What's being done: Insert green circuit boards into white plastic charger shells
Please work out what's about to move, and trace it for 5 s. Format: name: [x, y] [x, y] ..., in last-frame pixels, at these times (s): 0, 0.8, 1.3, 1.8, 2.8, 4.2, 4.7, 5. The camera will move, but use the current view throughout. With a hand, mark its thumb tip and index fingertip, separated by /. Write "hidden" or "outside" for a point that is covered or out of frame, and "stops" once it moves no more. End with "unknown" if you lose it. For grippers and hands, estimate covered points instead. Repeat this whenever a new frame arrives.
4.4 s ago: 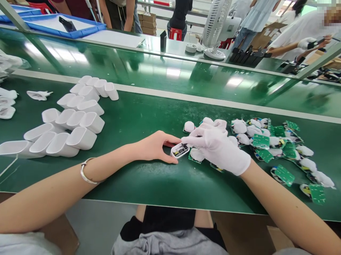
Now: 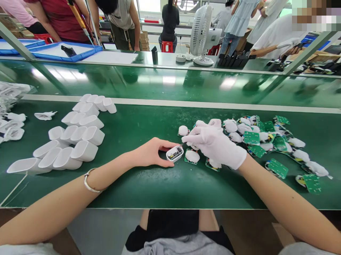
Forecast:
white charger shell with circuit board: [175, 154] [180, 141] [215, 94] [207, 92] [172, 81] stops
black tweezers: [183, 144] [192, 142] [200, 141] [200, 141] [200, 141] [200, 141] [200, 141] [196, 139]
white plastic charger shell: [94, 136] [94, 136] hidden hidden [169, 141] [166, 161] [165, 166] [172, 150]
left hand: [174, 167]/[183, 149] [157, 141]/[171, 125] [120, 118]/[112, 112] [106, 118]/[104, 116] [171, 150]/[176, 134] [162, 167]/[167, 164] [159, 169]/[169, 160] [174, 162]/[182, 144]
right hand: [194, 139]/[183, 144] [184, 135]/[178, 136] [219, 90]/[217, 91] [200, 102]/[203, 96] [200, 144]/[199, 129] unknown

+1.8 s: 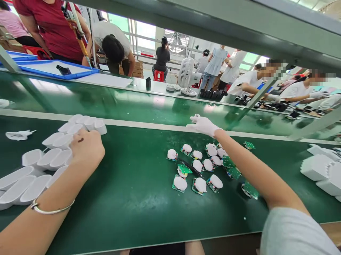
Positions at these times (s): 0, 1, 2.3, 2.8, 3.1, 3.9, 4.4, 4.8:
white charger shell with circuit board: [192, 122] [166, 119] stops
black tweezers: [188, 166] [188, 166] [188, 166] [188, 166] [185, 164] [177, 160] [173, 168] [174, 170]
white plastic charger shell: hidden [161, 167] [159, 187] [159, 191] [165, 175] stops
left hand: [98, 142]/[95, 139] [161, 175]/[167, 159] [152, 194]/[157, 190] [150, 197]/[159, 186] [164, 188]/[172, 169] [168, 188]/[170, 173] [167, 187]/[170, 174] [166, 187]/[171, 175]
right hand: [187, 129]/[190, 123] [188, 170]/[187, 158] unknown

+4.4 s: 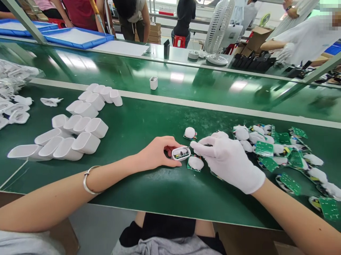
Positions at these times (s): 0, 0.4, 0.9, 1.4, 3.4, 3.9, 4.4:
black tweezers: [189, 147] [191, 149] [187, 149] [187, 147] [213, 144] stops
white plastic charger shell: [181, 153] [181, 154] [182, 153] [182, 153] [222, 90] [218, 81] [218, 81]
green circuit board with white pad: [190, 133] [190, 133] [190, 133] [190, 133] [190, 133] [196, 127] [202, 121]
left hand: [182, 166]/[186, 153] [180, 165]/[186, 154] [180, 164]/[186, 155] [181, 164]/[186, 155] [124, 114]/[114, 102] [120, 104]/[120, 92] [160, 123]/[151, 102]
right hand: [208, 148]/[193, 149] [212, 149]/[195, 150] [205, 151]/[192, 150] [204, 150]/[190, 149] [223, 87]/[221, 89] [184, 135]/[180, 129] [199, 129]/[196, 115]

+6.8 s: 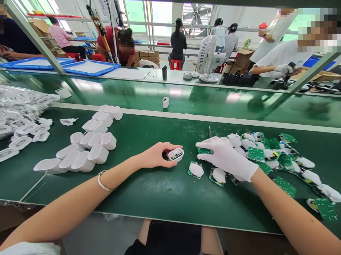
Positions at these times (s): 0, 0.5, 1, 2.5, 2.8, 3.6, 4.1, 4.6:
black tweezers: [210, 133] [201, 126] [189, 150] [184, 151] [184, 151] [186, 151] [185, 152] [183, 153]
left hand: [177, 164]/[184, 150] [178, 166]/[184, 152] [177, 166]/[185, 153] [179, 170]/[182, 166] [180, 170]/[183, 165] [178, 170]/[185, 162] [179, 169]/[184, 163] [179, 171]/[183, 165]
right hand: [200, 153]/[197, 148] [201, 132]/[206, 134] [196, 149]/[192, 150] [192, 148]/[187, 151] [192, 148]/[186, 151] [194, 149]/[186, 151] [196, 151]/[186, 154] [194, 151]/[185, 155]

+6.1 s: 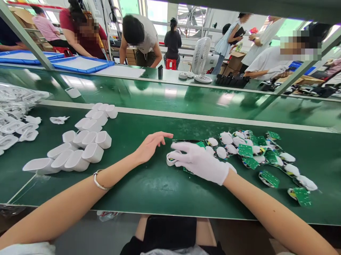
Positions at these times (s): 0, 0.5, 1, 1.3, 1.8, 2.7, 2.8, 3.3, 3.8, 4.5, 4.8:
white plastic charger shell: [172, 159] [192, 136] [197, 113] [199, 102] stops
white plastic charger shell: [104, 140] [124, 137] [139, 135] [158, 140] [168, 143] [185, 149] [185, 149] [188, 151] [187, 155] [176, 157] [189, 107]
green circuit board with white pad: hidden [199, 149] [199, 149] [199, 149] [208, 146] [191, 155] [190, 156] [185, 157] hidden hidden hidden
left hand: [163, 136]/[173, 138] [114, 142]/[115, 140] [140, 136]/[138, 131] [163, 147]/[162, 137] [169, 151]/[171, 137] [178, 160]/[183, 147] [177, 159]/[184, 146] [177, 158]/[186, 148] [176, 169]/[185, 151] [142, 134]/[140, 134] [116, 125]/[109, 117]
right hand: [180, 159]/[170, 155] [198, 130]/[192, 133] unknown

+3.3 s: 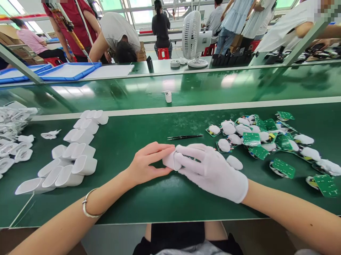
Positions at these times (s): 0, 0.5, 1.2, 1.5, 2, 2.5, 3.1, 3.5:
white plastic charger shell: [172, 160] [173, 163] [159, 168] [181, 99] [178, 96] stops
white plastic charger shell: hidden hidden hidden hidden hidden hidden [139, 143] [176, 150]
green circuit board with white pad: [192, 164] [192, 164] [192, 164] [192, 164] [192, 164] [191, 163] [189, 161] [195, 147]
left hand: [171, 161]/[178, 150] [171, 172]/[179, 152] [133, 137]/[132, 138] [106, 132]/[97, 124] [116, 130]/[108, 117] [113, 122]/[109, 116] [150, 150]/[143, 131] [189, 163]/[182, 135]
right hand: [185, 166]/[175, 154] [186, 146]/[181, 134] [171, 166]/[166, 168] [183, 101]/[186, 100] [192, 149]/[194, 144] unknown

